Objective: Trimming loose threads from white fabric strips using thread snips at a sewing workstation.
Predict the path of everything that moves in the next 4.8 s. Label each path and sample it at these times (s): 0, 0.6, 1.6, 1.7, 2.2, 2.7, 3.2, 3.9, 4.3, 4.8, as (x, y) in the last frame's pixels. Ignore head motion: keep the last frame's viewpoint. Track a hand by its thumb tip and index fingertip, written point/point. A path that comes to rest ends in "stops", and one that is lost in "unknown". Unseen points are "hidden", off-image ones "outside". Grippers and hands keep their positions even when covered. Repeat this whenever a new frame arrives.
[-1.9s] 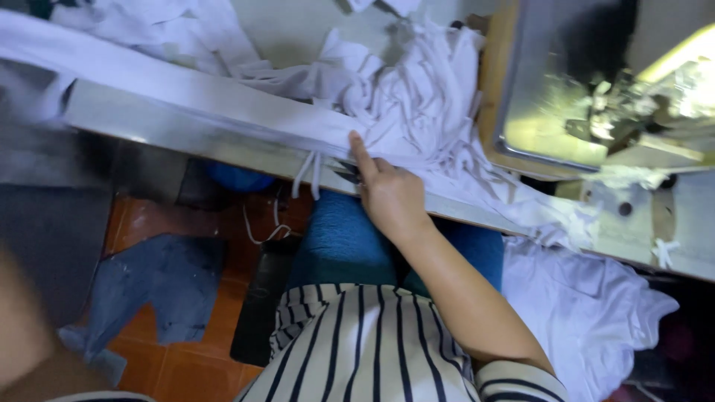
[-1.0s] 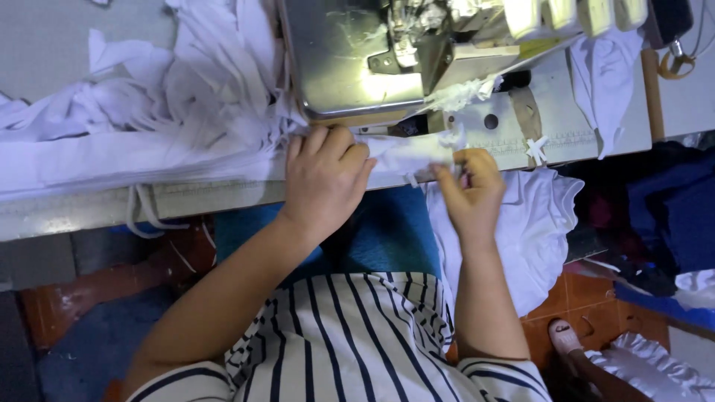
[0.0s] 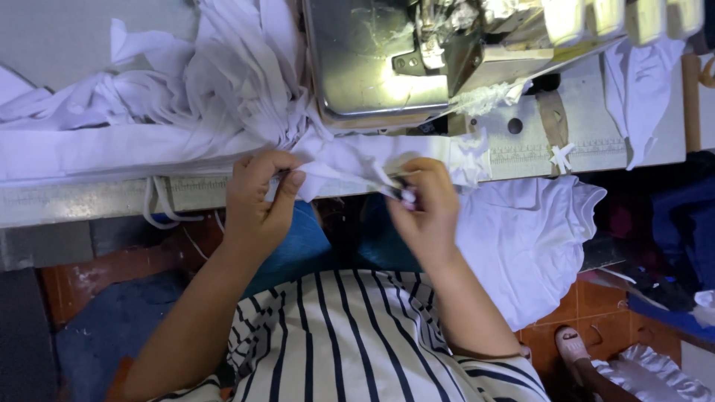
black thread snips: (402, 192) (415, 207) (401, 178) (410, 180) (351, 189) (401, 210) (500, 176) (394, 188) (393, 243) (366, 225)
bunch of white fabric strips: (341, 170) (341, 187) (355, 187) (355, 191) (340, 205) (358, 197) (315, 154) (340, 151) (332, 174) (315, 201)
left hand: (305, 171)/(306, 168) (333, 198)/(334, 187) (350, 209)/(358, 217) (350, 214)/(357, 223) (336, 232)/(349, 242) (340, 189)/(335, 185) (298, 144)/(298, 153) (248, 160)/(261, 157) (350, 228)/(345, 216) (314, 229)/(325, 252)
right hand: (387, 185)/(404, 184) (391, 205)/(412, 185) (406, 184)/(408, 173) (413, 184)/(416, 172) (361, 186)/(356, 174) (372, 214)/(383, 207) (466, 161)/(472, 145) (366, 173)/(367, 172) (368, 230)/(363, 236) (366, 223)/(362, 205)

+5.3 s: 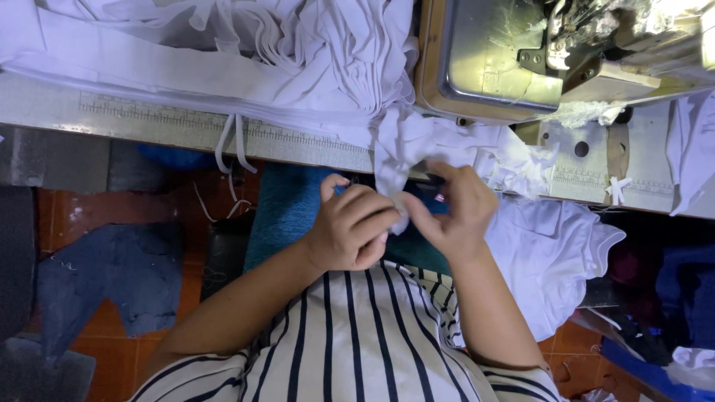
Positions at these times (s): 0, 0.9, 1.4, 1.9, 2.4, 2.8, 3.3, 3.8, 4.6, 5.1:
black thread snips: (436, 186) (446, 226) (449, 189) (454, 189) (409, 202) (438, 174) (429, 155) (424, 147) (437, 162) (469, 177)
bunch of white fabric strips: (393, 173) (397, 162) (399, 152) (386, 148) (370, 156) (359, 168) (367, 191) (367, 174) (368, 138) (392, 132)
left hand: (383, 222)/(399, 221) (391, 206)/(397, 194) (377, 170)/(396, 163) (355, 153)/(359, 153) (361, 191)/(360, 148) (352, 175)/(358, 175) (348, 193)/(372, 198) (336, 204)/(373, 191) (335, 112)/(337, 95) (402, 135)/(407, 137)
right hand: (407, 190)/(428, 166) (423, 209)/(419, 207) (425, 174)/(428, 178) (432, 178)/(436, 158) (393, 194)/(390, 179) (427, 179)/(445, 153) (419, 161)/(422, 144) (436, 134)/(421, 126) (456, 174)/(442, 143) (452, 166)/(444, 159)

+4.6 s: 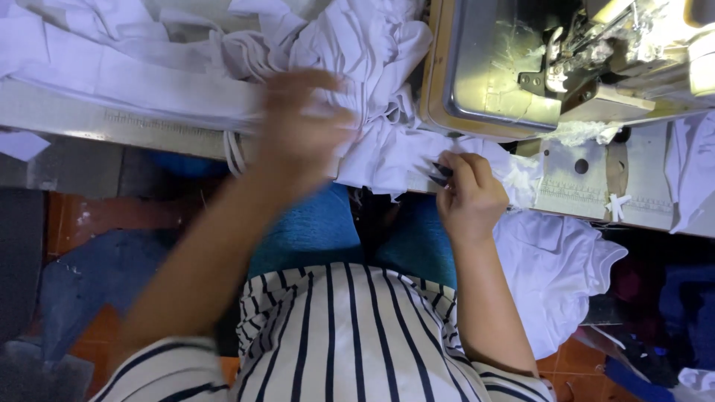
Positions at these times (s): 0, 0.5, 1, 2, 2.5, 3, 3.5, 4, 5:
black thread snips: (440, 174) (470, 189) (457, 216) (411, 172) (412, 161) (415, 222) (420, 224) (446, 210) (370, 234)
bunch of white fabric strips: (374, 151) (398, 145) (385, 175) (381, 189) (370, 183) (383, 159) (384, 167) (384, 169) (387, 180)
left hand: (344, 125)/(346, 109) (407, 148)/(412, 150) (397, 222)/(392, 231) (361, 241)/(365, 242) (348, 237)/(358, 242) (401, 239)/(397, 191) (381, 238)/(376, 229) (383, 246)/(382, 240) (389, 176)/(382, 173)
right hand: (458, 187)/(445, 156) (455, 179)/(447, 172) (435, 221)/(430, 214) (424, 182)/(414, 165) (416, 159)/(413, 135) (413, 203)/(411, 188) (427, 225)/(426, 214) (413, 203)/(436, 186) (375, 230)/(366, 235)

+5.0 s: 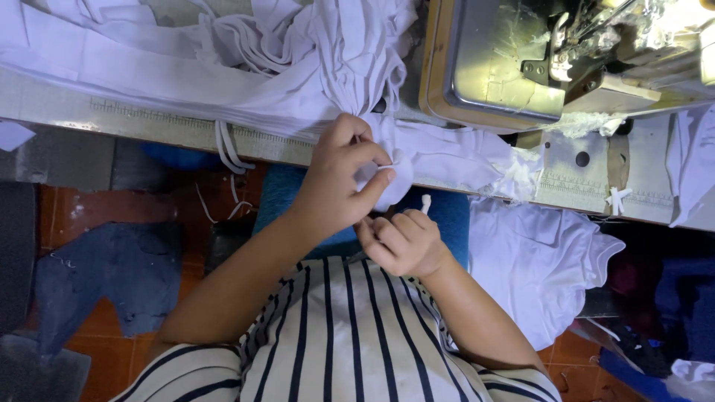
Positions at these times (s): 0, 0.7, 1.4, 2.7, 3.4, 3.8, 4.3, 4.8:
black thread snips: (369, 229) (383, 176) (435, 203) (401, 224) (383, 184) (369, 185) (462, 168) (611, 218)
bunch of white fabric strips: (385, 173) (366, 183) (369, 171) (360, 165) (330, 171) (329, 171) (370, 159) (411, 146)
left hand: (388, 169)/(380, 166) (368, 210)/(378, 207) (365, 225)/(371, 223) (324, 173)/(347, 178) (295, 164)/(296, 150) (302, 170)/(300, 152) (341, 197)/(360, 197) (405, 203)/(426, 200)
right hand: (373, 225)/(364, 230) (392, 177)/(386, 160) (427, 198)/(420, 171) (383, 229)/(393, 204) (392, 190)/(394, 172) (379, 187)/(378, 172) (460, 166)/(456, 149) (584, 175)/(576, 175)

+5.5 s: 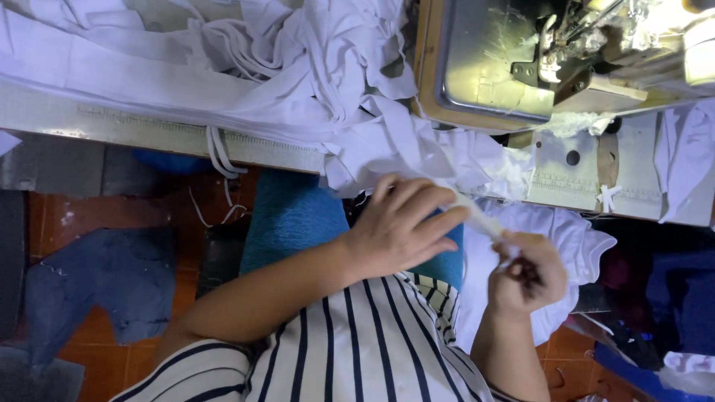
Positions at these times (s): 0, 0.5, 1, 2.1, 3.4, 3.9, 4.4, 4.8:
black thread snips: (523, 271) (469, 216) (470, 185) (470, 251) (545, 201) (460, 248) (428, 191) (436, 194)
bunch of white fabric strips: (397, 162) (400, 177) (398, 176) (403, 174) (396, 164) (392, 172) stops
left hand: (456, 237)/(463, 220) (436, 235)/(448, 242) (428, 233)/(443, 239) (425, 217)/(442, 228) (429, 231)/(432, 240) (416, 219)/(417, 230) (411, 226)/(415, 241) (413, 224)/(416, 239)
right hand: (510, 252)/(507, 241) (477, 214)/(478, 201) (458, 196)/(463, 176) (448, 246)/(466, 224) (520, 166)/(523, 168) (436, 239)/(444, 218) (435, 193)/(436, 177) (438, 196)/(444, 177)

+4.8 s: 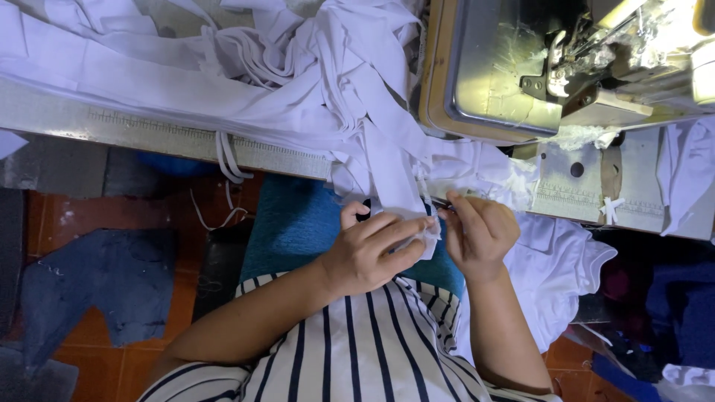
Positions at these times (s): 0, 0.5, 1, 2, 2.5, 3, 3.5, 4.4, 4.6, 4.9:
black thread snips: (442, 204) (439, 203) (418, 164) (410, 196) (408, 151) (452, 213) (442, 156) (403, 274) (443, 187) (410, 169)
bunch of white fabric strips: (397, 184) (399, 183) (389, 181) (382, 184) (383, 181) (382, 168) (396, 168) (375, 188) (377, 183) (376, 181)
left hand: (420, 234)/(423, 249) (412, 232)/(417, 250) (409, 232)/(412, 251) (397, 216)/(411, 225) (398, 226)/(410, 231) (398, 101)/(402, 101) (388, 193)/(392, 189) (377, 209)/(377, 186) (381, 213)/(383, 198) (392, 215)/(399, 203)
right hand: (444, 206)/(451, 188) (442, 206)/(442, 191) (412, 161)/(424, 140) (417, 196)/(418, 175) (419, 150)/(418, 126) (438, 197)/(434, 184) (423, 162)/(414, 145) (401, 268)/(392, 243) (432, 200)/(456, 171) (428, 173)/(419, 158)

